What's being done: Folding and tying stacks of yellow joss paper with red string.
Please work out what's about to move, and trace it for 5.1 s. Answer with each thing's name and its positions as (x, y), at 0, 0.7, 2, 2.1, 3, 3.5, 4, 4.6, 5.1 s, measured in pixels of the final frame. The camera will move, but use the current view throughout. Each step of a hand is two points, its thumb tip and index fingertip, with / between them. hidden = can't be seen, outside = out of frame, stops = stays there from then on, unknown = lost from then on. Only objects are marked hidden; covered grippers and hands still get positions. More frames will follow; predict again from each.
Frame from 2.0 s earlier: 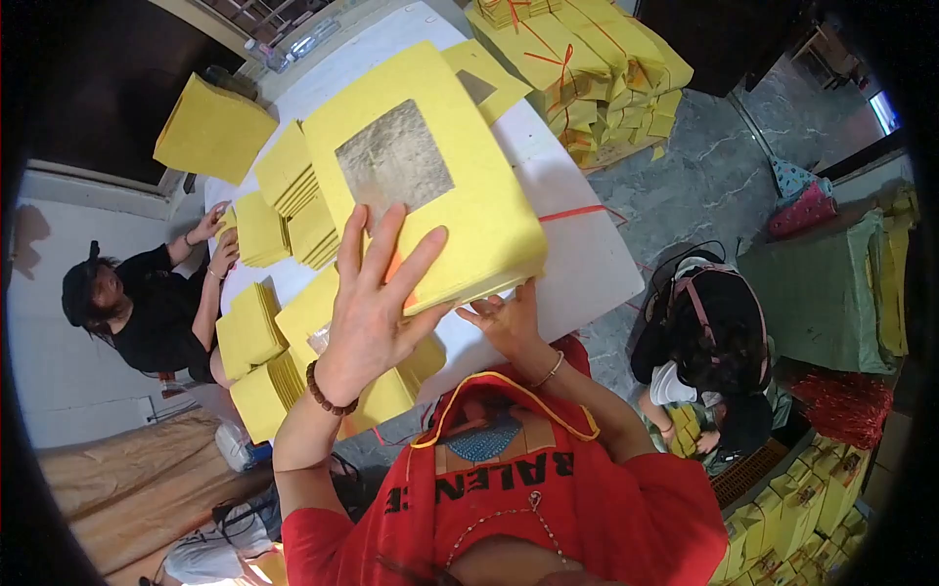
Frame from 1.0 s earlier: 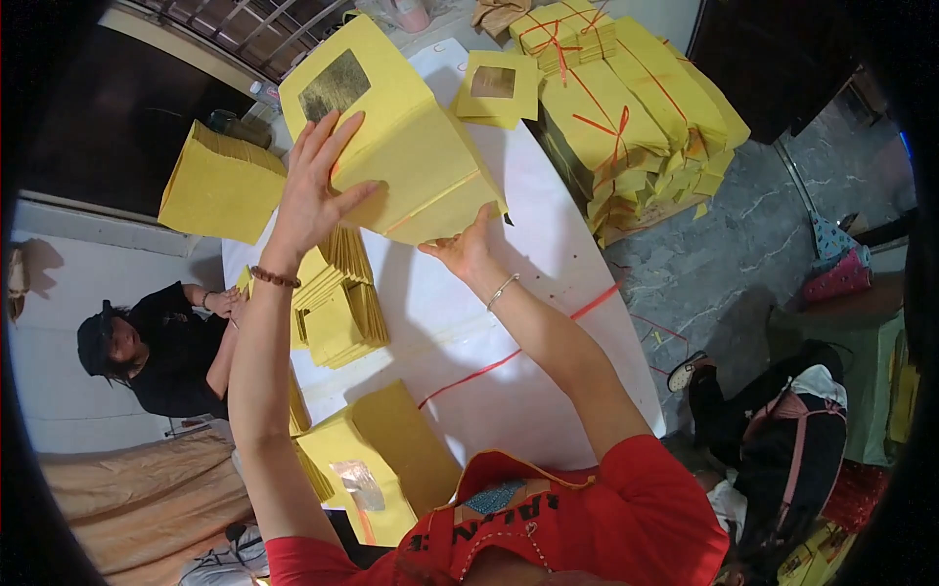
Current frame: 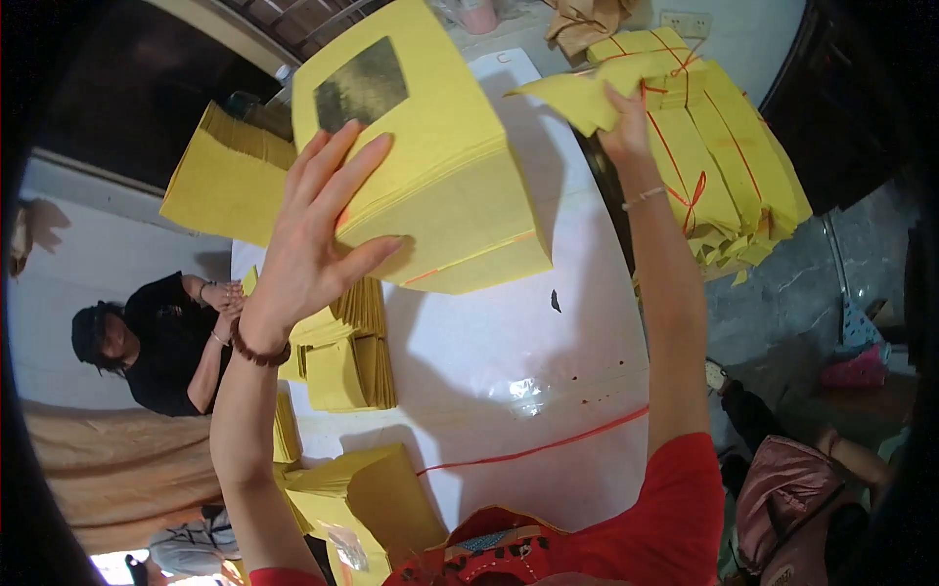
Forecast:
tall stack of yellow joss paper with foil square: (421, 154) (446, 156) stops
loose yellow joss sheet with foil square: (584, 94) (672, 327) (582, 373) (582, 373) (491, 482) stops
stack of yellow joss paper with silver foil square: (359, 516) (359, 516) (359, 516) (359, 516) (378, 516) (428, 505) (504, 487) (525, 470) (497, 497)
length of red string: (536, 451) (536, 451) (536, 451) (536, 451) (536, 451) (536, 451) (536, 451) (467, 489) (462, 480)
left hand: (389, 243)/(385, 145) (278, 226)/(260, 168) (466, 500)/(478, 458) (438, 517)/(451, 476) (335, 490)/(361, 480) (399, 480)/(422, 471) (461, 451)/(493, 442) (468, 502)/(457, 488) (459, 484)/(459, 480)
right hand: (605, 84)/(609, 70) (734, 336)/(730, 300) (641, 362)/(653, 325) (642, 355)/(652, 323) (427, 477)/(422, 466) (462, 482)/(456, 477) (563, 456)/(555, 438) (609, 438)/(600, 422) (599, 503)/(592, 487)

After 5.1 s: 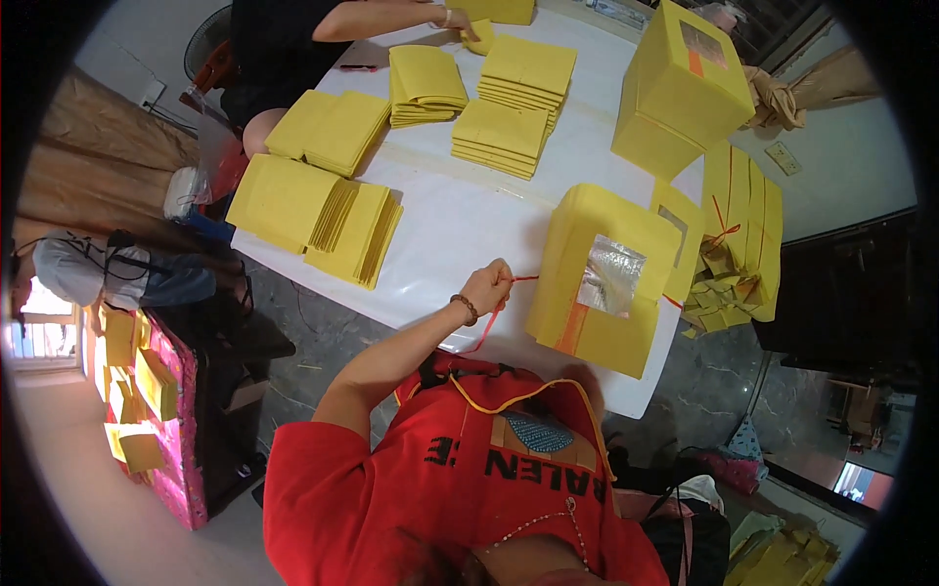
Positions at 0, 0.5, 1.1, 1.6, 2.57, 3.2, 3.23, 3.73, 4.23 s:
length of red string: (521, 278) (518, 284) (508, 291) (503, 297) (466, 332) (458, 355) stops
left hand: (509, 285)/(509, 282) (507, 292)/(512, 281) (489, 303)/(495, 296) (476, 320)/(483, 315) (430, 382)/(436, 362) (435, 433)/(447, 413) (440, 439)/(452, 421) stops
right hand: (608, 361)/(602, 348) (560, 337)/(536, 334) (557, 335)/(538, 329) (546, 334)/(538, 324) (537, 336)/(549, 326) (500, 354)/(524, 317) (501, 353)/(524, 316) (524, 339)/(545, 292) (510, 347)/(538, 302)

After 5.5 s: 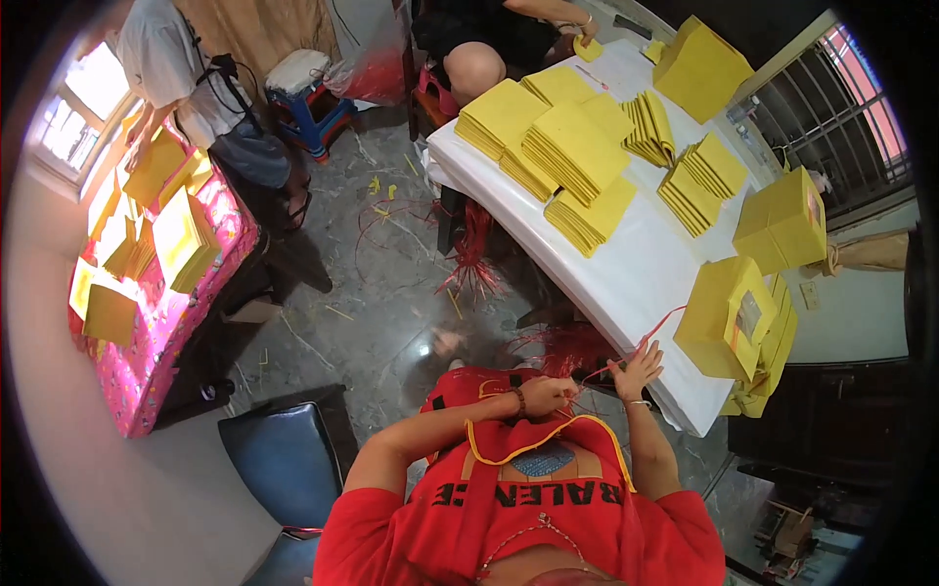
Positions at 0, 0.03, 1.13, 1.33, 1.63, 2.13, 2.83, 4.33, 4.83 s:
length of red string: (656, 327) (655, 327) (660, 325) (661, 323) (651, 326) (651, 326) (645, 337) (650, 326) (636, 302)
left hand: (566, 402)/(576, 391) (566, 403)/(575, 392) (554, 407)/(560, 399) (553, 408)/(559, 402) (543, 390)/(551, 381) (530, 393)/(536, 381) (528, 325)/(529, 310) (633, 310)/(640, 304) (643, 282)/(654, 272)

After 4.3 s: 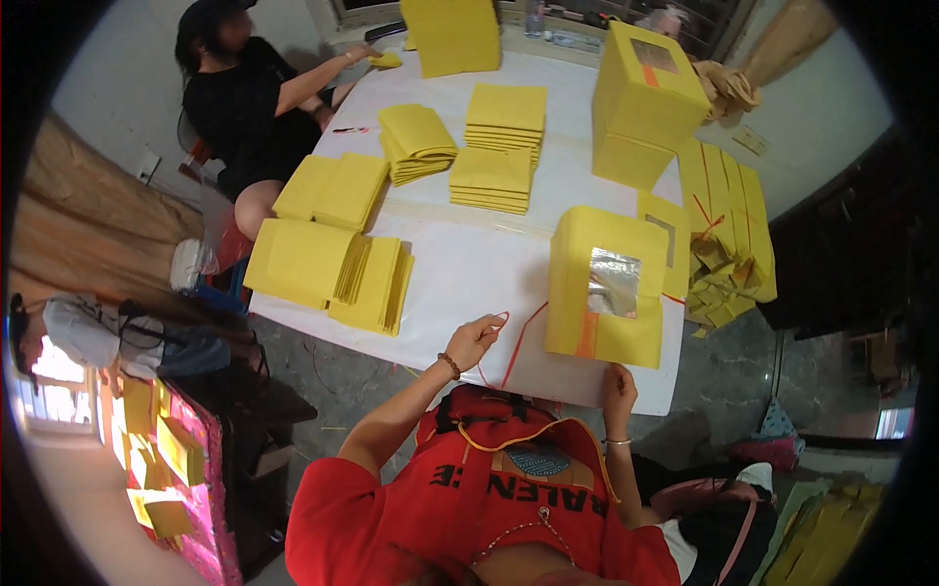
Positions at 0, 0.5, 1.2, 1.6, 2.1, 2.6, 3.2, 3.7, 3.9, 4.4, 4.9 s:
length of red string: (518, 344) (494, 333) (473, 345) stops
dirty white plastic bucket: hidden hidden (570, 255) (570, 255) (529, 250) (562, 289) (644, 349) (668, 421) (649, 429) (507, 427) (406, 423)
left hand: (494, 336)/(500, 325) (487, 303)/(495, 285) (645, 379)/(657, 357) (655, 362)/(640, 334) (659, 361)/(625, 343) (659, 353)/(635, 323) (646, 350)/(645, 321) (676, 403)/(687, 384) (590, 455)/(599, 446) (488, 442)/(476, 423) (433, 451)/(421, 448)
right hand: (612, 371)/(614, 366) (652, 404)/(654, 398) (653, 357)/(646, 356) (604, 296)/(599, 294) (528, 267)/(531, 266) (567, 321)/(569, 318) (652, 377)/(651, 373) (657, 450)/(661, 447) (647, 465)/(650, 463) (565, 442)/(561, 435) (461, 416)/(459, 410)

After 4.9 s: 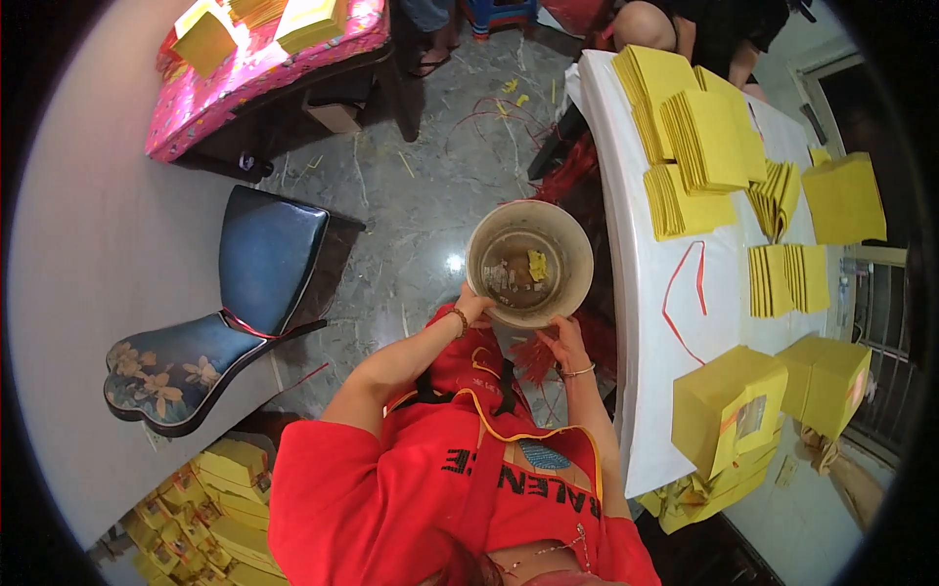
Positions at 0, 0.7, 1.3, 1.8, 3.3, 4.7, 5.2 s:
dirty white plastic bucket: (530, 264) (483, 114) (527, 73) (505, 100) (513, 105) (554, 147) (554, 147)
left hand: (494, 299)/(481, 281) (458, 159)/(451, 160) (485, 115)/(473, 110) (469, 141)/(458, 143) (483, 150)/(475, 152) (583, 333)/(597, 330) (637, 308)/(649, 321)
right hand: (552, 315)/(551, 309) (658, 252)/(655, 251) (635, 256)/(638, 253) (633, 263)/(637, 260) (647, 259)/(652, 264) (632, 405)/(627, 396) (649, 469)/(650, 460)

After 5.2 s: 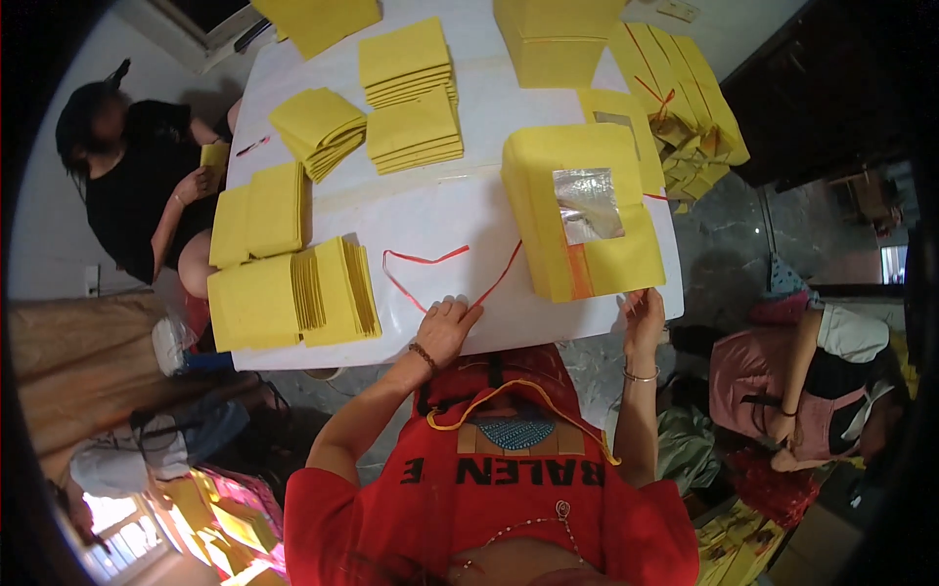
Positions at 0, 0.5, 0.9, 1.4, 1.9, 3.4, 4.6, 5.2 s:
stack of yellow joss paper with silver foil square: (582, 209) (571, 207) (575, 207) (567, 207) (568, 209) (568, 209) (565, 201) (562, 187)
left hand: (461, 328)/(475, 310) (472, 231)/(485, 227) (507, 221)/(528, 217) (511, 219)/(523, 217) (444, 154)/(434, 106) (457, 137)/(451, 106) (518, 202)/(483, 170) (585, 282)/(574, 250)
right hand: (655, 290)/(644, 284) (639, 208)/(610, 205) (608, 220)/(591, 217) (604, 226)/(590, 221) (619, 220)/(600, 213) (652, 188)/(636, 172) (585, 227)/(572, 190) (591, 210)/(571, 188)

